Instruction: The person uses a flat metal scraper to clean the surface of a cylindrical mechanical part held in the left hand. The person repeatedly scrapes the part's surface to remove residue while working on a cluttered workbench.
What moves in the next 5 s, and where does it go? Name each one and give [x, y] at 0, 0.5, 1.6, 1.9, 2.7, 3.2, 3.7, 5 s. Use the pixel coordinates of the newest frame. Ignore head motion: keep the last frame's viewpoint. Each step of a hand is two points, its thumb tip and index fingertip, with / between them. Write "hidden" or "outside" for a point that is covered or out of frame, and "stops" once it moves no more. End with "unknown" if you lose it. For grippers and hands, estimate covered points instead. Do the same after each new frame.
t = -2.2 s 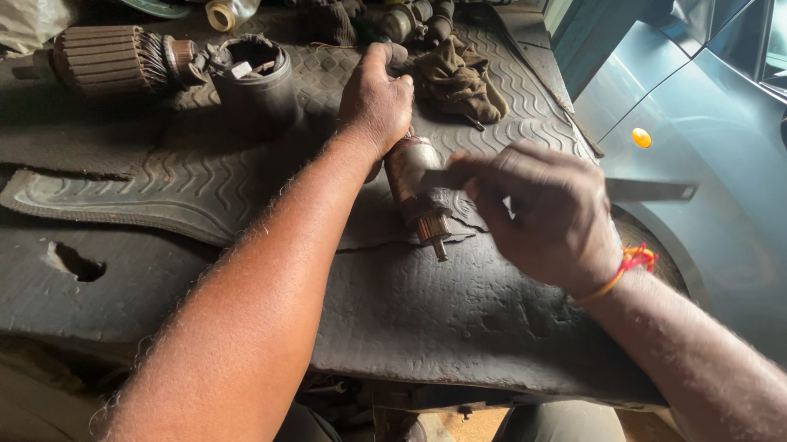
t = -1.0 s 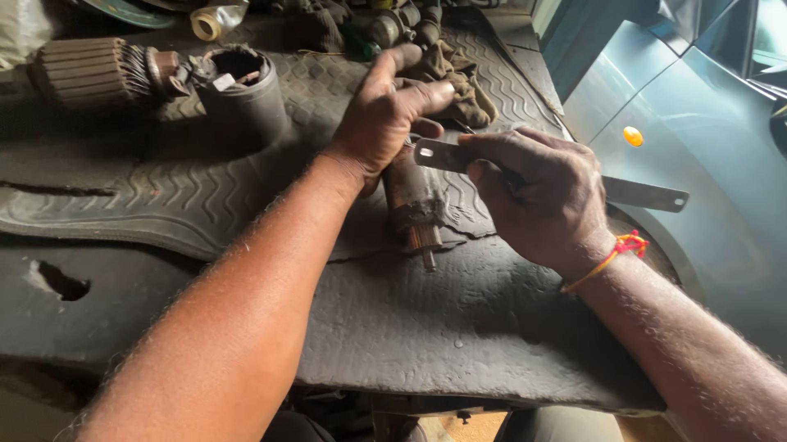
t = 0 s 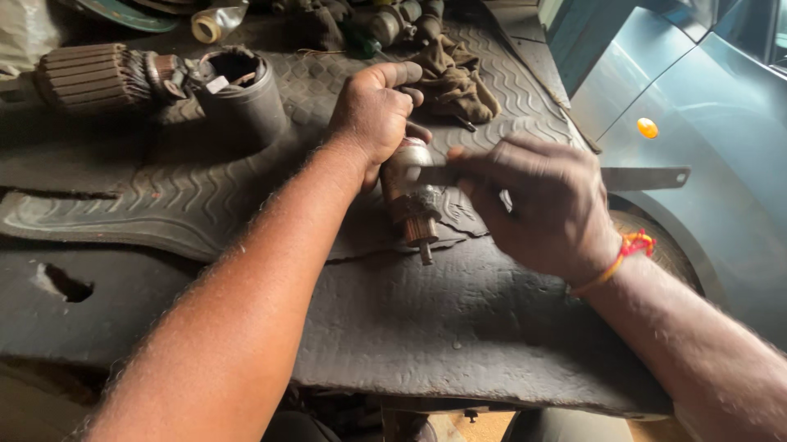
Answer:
small motor armature with shiny steel core: [409, 183] [412, 179] [417, 183] [416, 179] [419, 180] [420, 181] [418, 182] [390, 181]
long flat metal scraper blade: [548, 177] [536, 184] [559, 169] [536, 177] [549, 175] [565, 172] [558, 179] [512, 194]
left hand: [402, 108]/[419, 73] [401, 106]/[417, 73] [428, 112]/[420, 73] [437, 130]/[431, 67] [437, 130]/[428, 73] [438, 127]/[430, 76] [442, 128]/[436, 70] [411, 89]/[383, 58]
right hand: [462, 177]/[449, 157] [453, 191]/[437, 173] [472, 151]/[461, 133] [457, 188]/[444, 169] [463, 171]/[457, 159] [469, 156]/[462, 141] [468, 163]/[465, 147] [428, 194]/[423, 182]

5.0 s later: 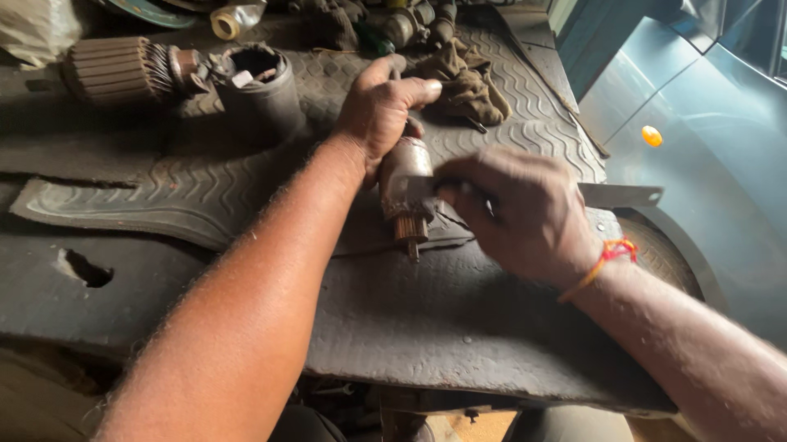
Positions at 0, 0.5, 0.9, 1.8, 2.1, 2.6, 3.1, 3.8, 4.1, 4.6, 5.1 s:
small motor armature with shiny steel core: [407, 179] [401, 179] [401, 178] [398, 176] [400, 175] [399, 175] stops
long flat metal scraper blade: [531, 192] [542, 187] [532, 191] [531, 184] [528, 191] [520, 197] [554, 178] [531, 185] [528, 195] [523, 198] [529, 192]
left hand: [433, 89]/[404, 60] [431, 93]/[400, 62] [430, 94]/[396, 61] [428, 94]/[404, 68] [429, 93]/[403, 66] [429, 93]/[402, 67] [445, 120]/[398, 56] [447, 123]/[436, 90] stops
right hand: [448, 190]/[445, 178] [461, 189]/[458, 177] [466, 187]/[443, 158] [457, 184]/[436, 157] [451, 189]/[426, 169] [457, 200]/[423, 177] [493, 146]/[494, 113] [453, 187]/[446, 153] [444, 203]/[435, 179] [446, 204]/[436, 177] [448, 197]/[440, 171]

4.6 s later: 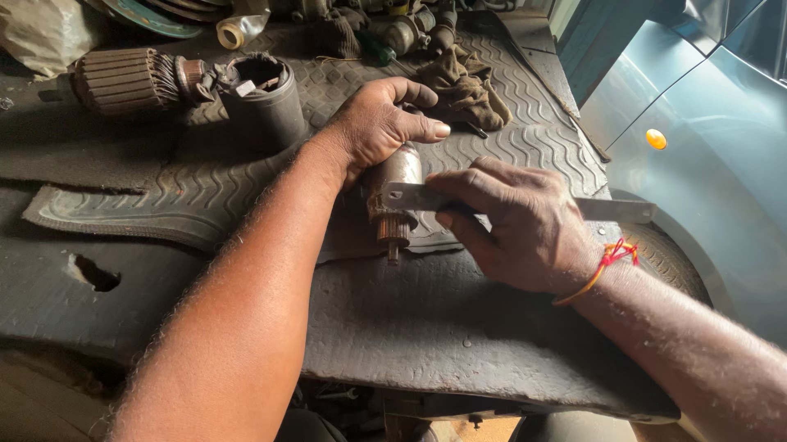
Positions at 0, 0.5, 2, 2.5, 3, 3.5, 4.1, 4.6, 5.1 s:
long flat metal scraper blade: [518, 204] [523, 198] [517, 203] [520, 202] [526, 195] [558, 187] [555, 183] [516, 193] [511, 203]
left hand: [444, 132]/[435, 100] [443, 132]/[436, 102] [433, 126]/[428, 95] [432, 128]/[427, 96] [432, 129]/[427, 99] [437, 131]/[416, 99] [411, 68]/[412, 61] [389, 83]/[397, 86] [394, 83]/[398, 91]
right hand: [443, 211]/[432, 185] [444, 204]/[435, 179] [434, 211]/[429, 185] [436, 203]/[431, 183] [441, 201]/[438, 169] [481, 160]/[484, 139] [481, 159]/[486, 135] [449, 196]/[438, 160] [433, 210]/[415, 178]

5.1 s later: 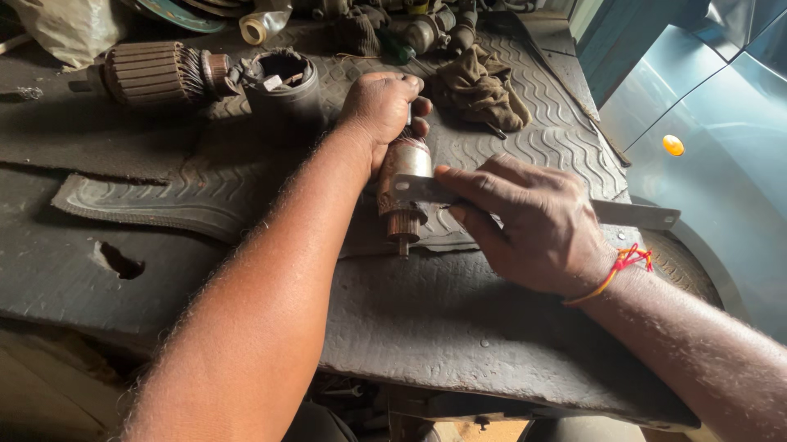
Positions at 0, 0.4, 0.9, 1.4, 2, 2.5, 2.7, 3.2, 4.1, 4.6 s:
long flat metal scraper blade: [535, 203] [534, 204] [533, 203] [544, 199] [539, 201] [537, 199] [547, 200] [546, 199] [549, 195] [549, 194]
left hand: [418, 83]/[421, 91] [420, 82]/[423, 91] [419, 80]/[422, 90] [418, 82]/[423, 88] [412, 82]/[415, 89] [409, 80]/[412, 88] [409, 83]/[413, 87] [410, 82]/[413, 88] [410, 68]/[421, 86] [425, 61]/[431, 85]
right hand: [456, 207]/[440, 175] [458, 203]/[439, 171] [458, 206]/[443, 169] [460, 191]/[447, 163] [454, 205]/[441, 170] [457, 200]/[442, 165] [459, 194]/[443, 160] [456, 199]/[441, 162] [467, 191]/[459, 153] [470, 183]/[468, 147]

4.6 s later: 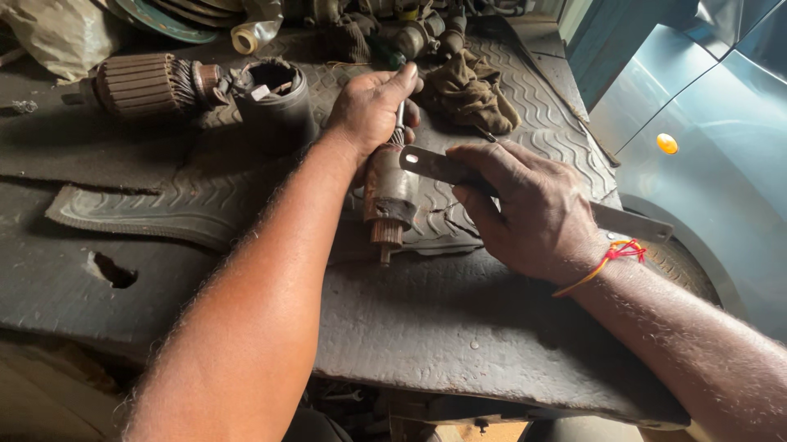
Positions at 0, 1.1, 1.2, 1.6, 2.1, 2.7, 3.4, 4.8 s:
small motor armature with shiny steel core: [391, 182] [394, 182] [394, 181] [395, 183] [396, 183] [393, 182] [410, 174] [411, 177]
long flat metal scraper blade: [535, 195] [531, 196] [519, 206] [531, 197] [531, 196] [518, 200] [523, 191] [536, 190]
left hand: [414, 68]/[421, 91] [418, 81]/[420, 102] [419, 80]/[422, 100] [421, 83]/[421, 104] [421, 83]/[423, 102] [416, 91]/[415, 109] [409, 86]/[420, 95] [417, 86]/[419, 105]
right hand: [458, 186]/[454, 151] [452, 194]/[443, 156] [439, 213]/[424, 182] [452, 194]/[441, 159] [454, 191]/[443, 158] [444, 203]/[433, 170] [458, 188]/[447, 156] [461, 185]/[446, 149]

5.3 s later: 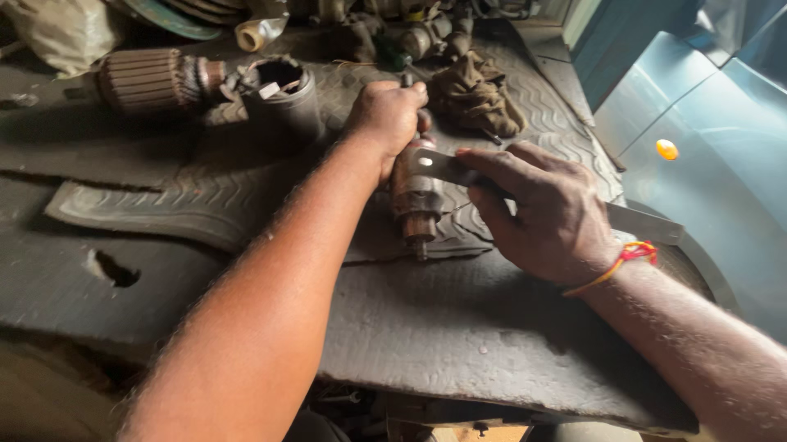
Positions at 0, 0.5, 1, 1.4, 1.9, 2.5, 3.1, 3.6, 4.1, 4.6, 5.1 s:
long flat metal scraper blade: [547, 196] [548, 197] [543, 197] [527, 203] [522, 200] [543, 194] [527, 198] [532, 195] [540, 187] [529, 190] [540, 190]
right hand: [473, 189]/[459, 156] [472, 191]/[457, 154] [472, 189]/[456, 154] [465, 206]/[447, 175] [460, 201]/[441, 173] [469, 191]/[456, 155] [458, 206]/[442, 173] [463, 197]/[445, 173] [474, 184]/[462, 146] [465, 195]/[450, 162] [467, 197]/[455, 167]

